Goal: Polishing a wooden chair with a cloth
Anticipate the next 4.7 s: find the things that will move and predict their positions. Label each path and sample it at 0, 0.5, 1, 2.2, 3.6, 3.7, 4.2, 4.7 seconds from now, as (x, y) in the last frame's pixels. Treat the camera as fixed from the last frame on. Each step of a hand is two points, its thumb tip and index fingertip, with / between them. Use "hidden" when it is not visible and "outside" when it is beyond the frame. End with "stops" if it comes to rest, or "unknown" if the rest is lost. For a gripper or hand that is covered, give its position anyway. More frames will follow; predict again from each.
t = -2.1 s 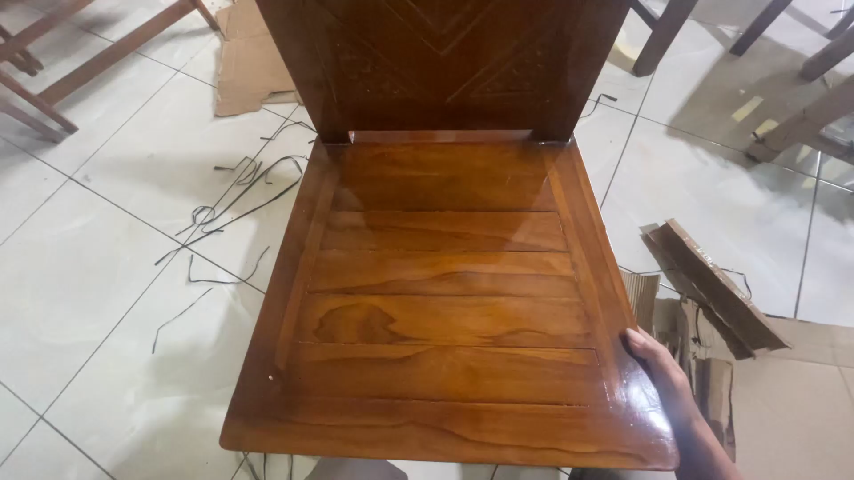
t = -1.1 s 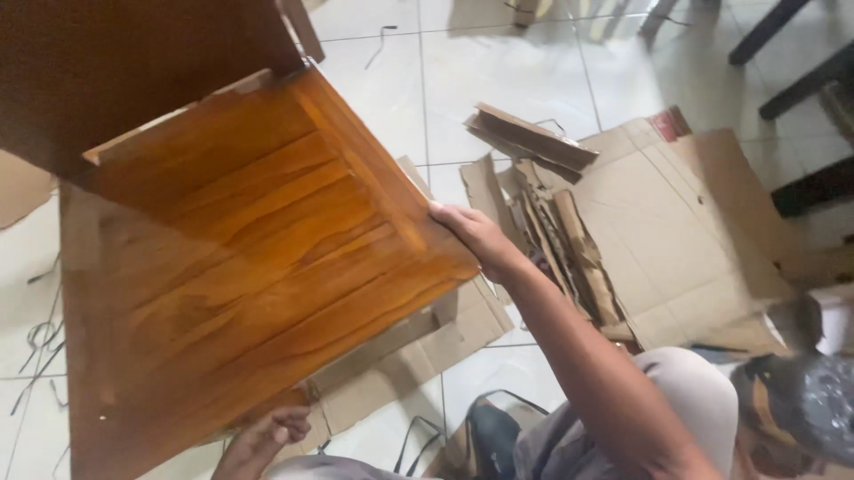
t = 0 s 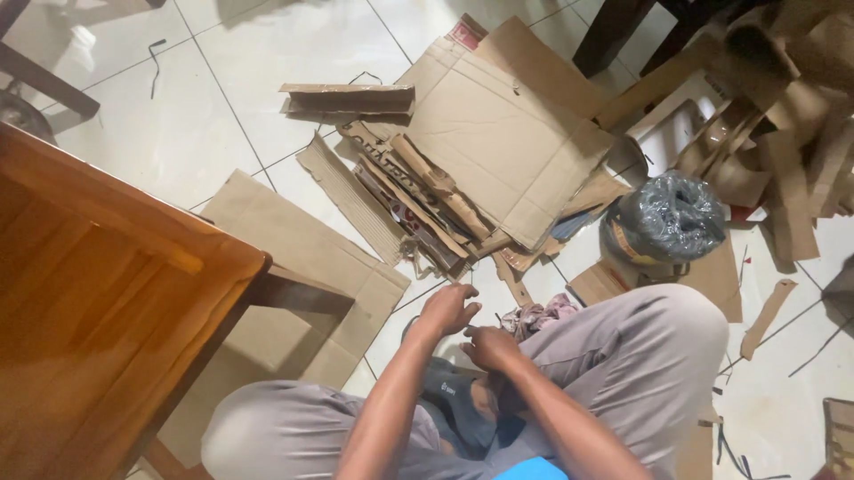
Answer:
glossy wooden chair: (53, 260) (53, 260) (53, 260) (53, 260) (53, 260) (53, 260) (53, 260) outside
pink and white cloth: (536, 317) (556, 317) (450, 300) (186, 478) outside outside outside outside
black plastic string: (453, 335) (472, 327) (394, 308) stops
left hand: (474, 304)/(474, 294) (436, 320)/(436, 313) (454, 305)/(438, 277) (207, 444)/(211, 409) outside outside outside outside
right hand: (466, 342)/(471, 338) (519, 325)/(518, 314) (457, 296)/(457, 272) (242, 438)/(239, 411) outside outside (58, 386)/outside (23, 321)/outside

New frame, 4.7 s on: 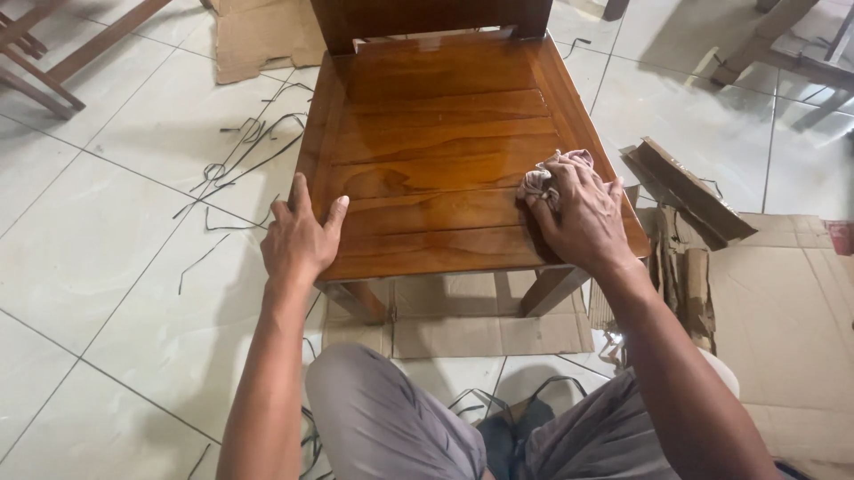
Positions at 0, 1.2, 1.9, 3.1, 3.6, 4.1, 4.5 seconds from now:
glossy wooden chair: (447, 127) (419, 140) stops
pink and white cloth: (555, 180) (500, 147) (547, 148) (482, 167) (471, 113) (414, 137) (489, 108)
left hand: (341, 199)/(296, 180) (455, 182)/(445, 147) (460, 181)/(447, 146) (444, 178)/(423, 133) (451, 184)/(417, 128) (398, 167)/(376, 132) (415, 172)/(387, 139)
right hand: (533, 203)/(548, 165) (483, 185)/(491, 136) (522, 178)/(539, 132) (482, 195)/(469, 153) (460, 140)/(461, 102) (417, 159)/(414, 124) (482, 138)/(488, 108)

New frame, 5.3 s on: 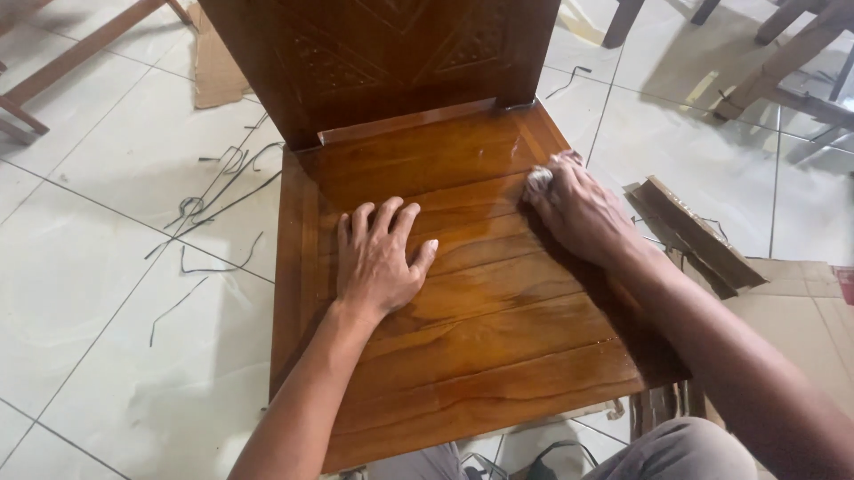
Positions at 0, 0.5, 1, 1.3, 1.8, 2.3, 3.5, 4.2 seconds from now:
pink and white cloth: (551, 177) (487, 206) (472, 156) (504, 188) (467, 162) (448, 121) (383, 197) (475, 338)
left hand: (430, 246)/(416, 208) (433, 241)/(402, 195) (434, 238)/(404, 195) (434, 236)/(403, 194) (434, 235)/(402, 191) (430, 236)/(398, 192) (382, 235)/(374, 213) (402, 393)/(389, 321)
right hand: (533, 197)/(547, 174) (484, 227)/(480, 186) (460, 175)/(475, 140) (503, 199)/(504, 165) (465, 178)/(472, 131) (440, 142)/(453, 110) (387, 212)/(386, 179) (481, 358)/(475, 307)

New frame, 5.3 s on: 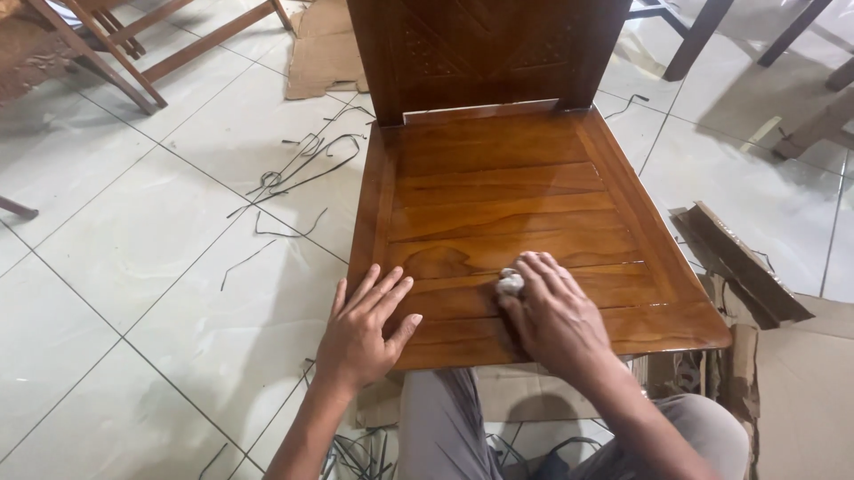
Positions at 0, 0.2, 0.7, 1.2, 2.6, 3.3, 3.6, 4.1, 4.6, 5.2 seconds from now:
pink and white cloth: (515, 283) (424, 308) (509, 300) (487, 305) (653, 282) (693, 294) (696, 313) (627, 299) (640, 231) (664, 302)
left hand: (419, 316)/(413, 279) (405, 313)/(413, 278) (393, 319)/(405, 279) (395, 316)/(411, 278) (423, 316)/(415, 279) (548, 341)/(551, 289) (606, 351)/(615, 295) (595, 351)/(611, 301) (597, 350)/(616, 302) (603, 349)/(610, 298)
right hand: (503, 302)/(514, 262) (422, 330)/(433, 280) (497, 321)/(507, 278) (479, 323)/(480, 287) (648, 297)/(648, 265) (688, 305)/(691, 282) (691, 327)/(695, 294) (621, 309)/(632, 281) (635, 241)/(645, 227) (659, 312)/(667, 284)

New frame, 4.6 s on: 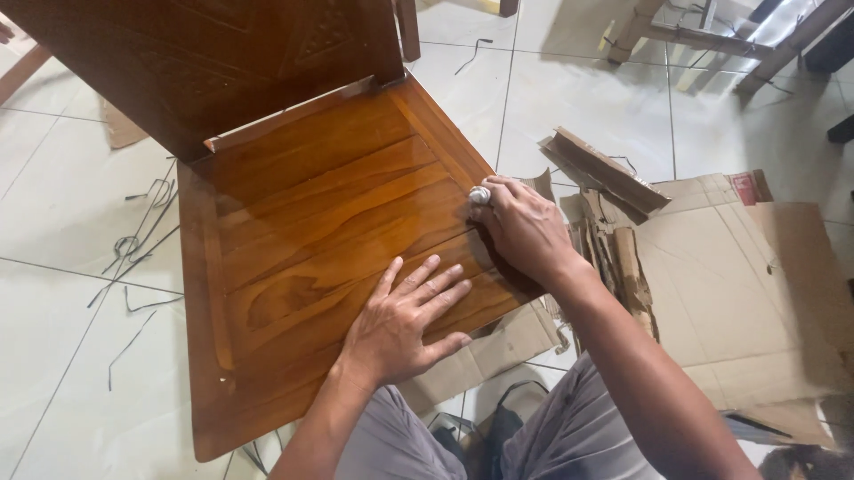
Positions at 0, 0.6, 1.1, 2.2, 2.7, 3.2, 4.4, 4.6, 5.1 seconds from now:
pink and white cloth: (483, 197) (514, 269) (484, 219) (543, 273) (532, 241) (503, 229) (506, 231) (478, 192) (490, 204)
right hand: (481, 209)/(487, 191) (512, 280)/(512, 250) (479, 236)/(489, 209) (537, 287)/(539, 265) (527, 254)/(537, 238) (500, 241)/(505, 222) (505, 247)/(513, 212) (475, 207)/(486, 180) (487, 214)/(499, 195)

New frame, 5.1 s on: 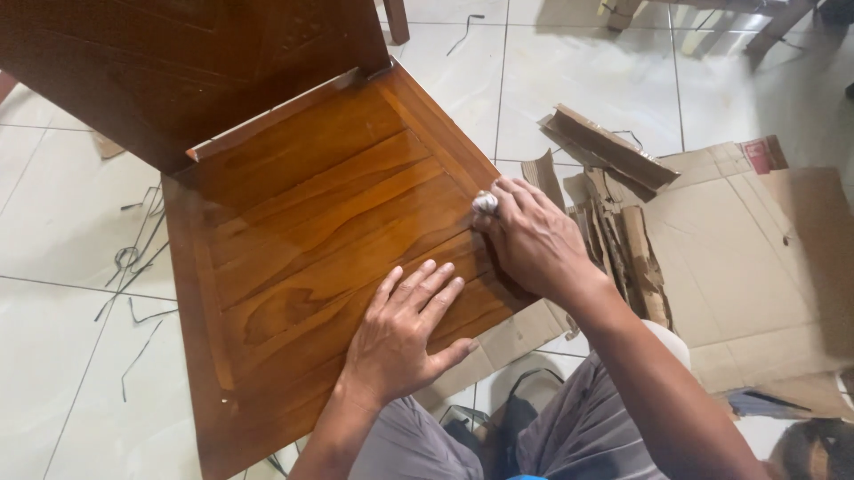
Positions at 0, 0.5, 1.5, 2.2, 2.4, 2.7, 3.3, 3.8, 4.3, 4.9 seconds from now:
pink and white cloth: (487, 204) (504, 210) (502, 242) (415, 226) (364, 268) (392, 221) (382, 231) (374, 231) (384, 326) (293, 374)
left hand: (473, 343)/(459, 281) (477, 344)/(462, 282) (475, 346)/(462, 288) (271, 404)/(258, 349) (267, 400)/(254, 346) (268, 396)/(254, 346) (268, 392)/(252, 343) (270, 390)/(251, 344) (267, 389)/(252, 343) (262, 388)/(247, 344)
right hand: (484, 215)/(496, 193) (502, 224)/(514, 195) (498, 262)/(505, 226) (414, 244)/(419, 211) (372, 285)/(368, 245) (392, 240)/(392, 210) (384, 247)/(383, 216) (368, 248)/(380, 223) (391, 335)/(372, 297) (285, 392)/(267, 347)

